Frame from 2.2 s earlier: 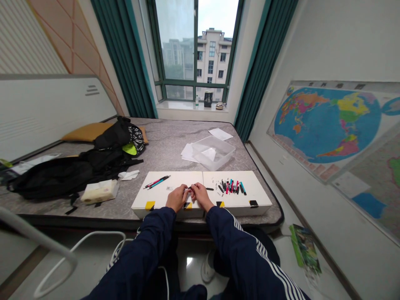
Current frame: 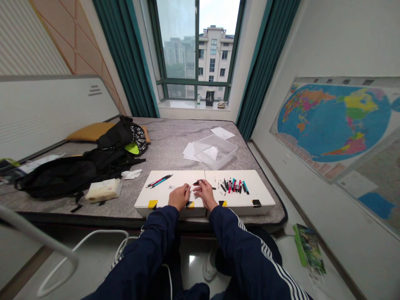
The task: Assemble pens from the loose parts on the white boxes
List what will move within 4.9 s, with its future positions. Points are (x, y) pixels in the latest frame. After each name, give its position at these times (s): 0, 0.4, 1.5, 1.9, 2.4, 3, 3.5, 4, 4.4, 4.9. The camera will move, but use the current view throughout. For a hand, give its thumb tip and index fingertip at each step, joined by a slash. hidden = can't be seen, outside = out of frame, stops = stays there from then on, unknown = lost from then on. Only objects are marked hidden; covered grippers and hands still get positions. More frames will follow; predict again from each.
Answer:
black pen barrel: (197, 182) (196, 183) (198, 181) (216, 179) (233, 181) hidden hidden hidden hidden hidden
right hand: (199, 181)/(199, 181) (199, 181)/(198, 182) (200, 181)/(199, 181) (216, 179)/(217, 182) (231, 181)/(235, 185) (192, 188)/(191, 190) (224, 184)/(225, 187) (214, 186)/(215, 190) (196, 184)/(195, 186) (227, 178)/(229, 181)

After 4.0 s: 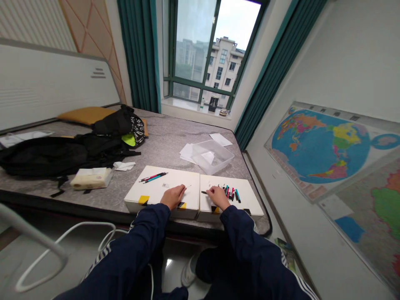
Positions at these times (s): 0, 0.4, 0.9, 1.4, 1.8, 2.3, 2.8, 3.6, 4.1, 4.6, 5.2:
thin ink refill: (188, 187) (188, 190) (184, 188) (179, 186) (176, 185) (175, 184) (181, 187) (180, 186) (177, 186) stops
short black pen section: hidden hidden (222, 184) (194, 187) (180, 188) (178, 188) (186, 188) (186, 187) (182, 188) stops
left hand: (186, 190)/(185, 191) (187, 192)/(187, 193) (186, 192)/(183, 196) (183, 191)/(183, 192) (177, 186)/(177, 183) (175, 185)/(178, 186) (178, 183)/(177, 189) (179, 181)/(176, 185) (176, 180)/(173, 189) stops
right hand: (209, 190)/(209, 194) (192, 185)/(191, 188) (222, 184)/(224, 187) (193, 189)/(190, 187) (178, 195)/(176, 185) (177, 192)/(176, 192) (187, 185)/(186, 188) (188, 185)/(188, 185) (186, 184)/(184, 191) stops

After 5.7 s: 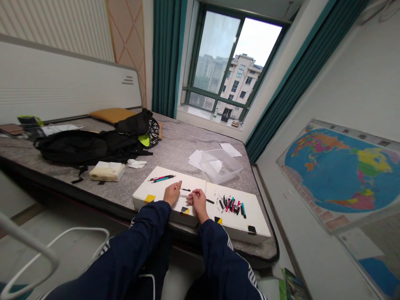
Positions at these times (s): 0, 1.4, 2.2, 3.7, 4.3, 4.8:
thin ink refill: (182, 189) (181, 188) (176, 183) (188, 196) (194, 193) (196, 195)
short black pen section: (188, 190) (188, 189) (182, 181) (196, 193) (201, 193) (202, 195)
left hand: (181, 183)/(180, 192) (179, 182)/(178, 190) (173, 179)/(176, 186) (181, 189)/(183, 189) (190, 199)/(189, 196) (192, 200)/(191, 200)

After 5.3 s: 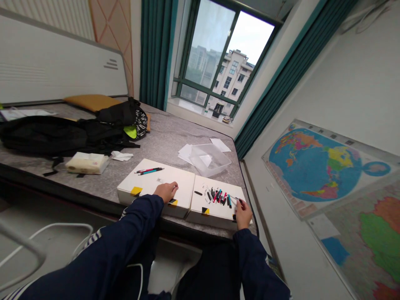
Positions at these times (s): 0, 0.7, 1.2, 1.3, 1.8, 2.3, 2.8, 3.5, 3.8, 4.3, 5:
left hand: (178, 188)/(177, 187) (177, 187)/(176, 186) (176, 184)/(176, 184) (177, 183)/(177, 184) (179, 186)/(177, 187) (178, 186)/(176, 189) (177, 186)/(178, 188) (171, 185)/(173, 185) (170, 184)/(174, 179) (170, 186)/(175, 179) (172, 188)/(177, 179)
right hand: (239, 201)/(240, 200) (237, 199)/(234, 197) (180, 188)/(179, 184) (178, 189)/(179, 184) (180, 189)/(178, 188) (180, 188)/(178, 189) (180, 188)/(179, 190) (182, 188)/(181, 188) (182, 187)/(182, 188) (207, 190)/(205, 189) (208, 190)/(204, 188)

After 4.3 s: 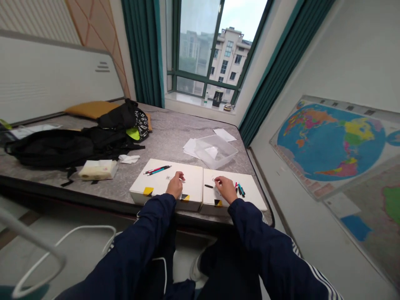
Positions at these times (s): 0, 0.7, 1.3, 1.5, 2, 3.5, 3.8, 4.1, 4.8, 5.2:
teal pen with black grip: (160, 170) (160, 170) (160, 170) (160, 170) (160, 170) (160, 170) (161, 170) (162, 169) (186, 181) (185, 183)
left hand: (180, 183)/(184, 175) (182, 184)/(185, 175) (188, 181)/(189, 176) (188, 181)/(190, 179) (189, 182)/(188, 187) (187, 179)/(186, 185) (172, 172)/(171, 162) (167, 175)/(165, 168) (183, 182)/(184, 181) (186, 184)/(184, 183)
right hand: (217, 183)/(214, 182) (218, 183)/(214, 181) (185, 186)/(182, 184) (186, 185)/(183, 184) (228, 179)/(228, 181) (193, 183)/(189, 183) (192, 179)/(189, 188) (191, 180)/(190, 189) (195, 176)/(191, 187) (194, 176)/(192, 188)

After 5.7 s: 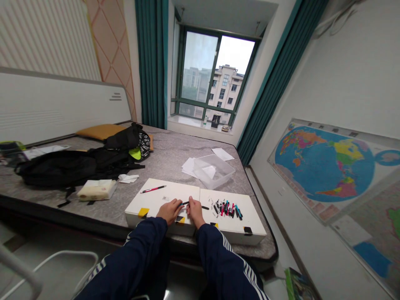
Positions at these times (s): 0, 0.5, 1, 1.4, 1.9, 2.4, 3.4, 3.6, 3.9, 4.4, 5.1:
right hand: (191, 196)/(187, 209) (191, 196)/(187, 209) (190, 198)/(188, 205) (190, 201)/(189, 200) (187, 199)/(186, 205) (188, 200)/(188, 205) (187, 201)/(185, 202) (185, 200)/(183, 205) (188, 198)/(187, 205) stops

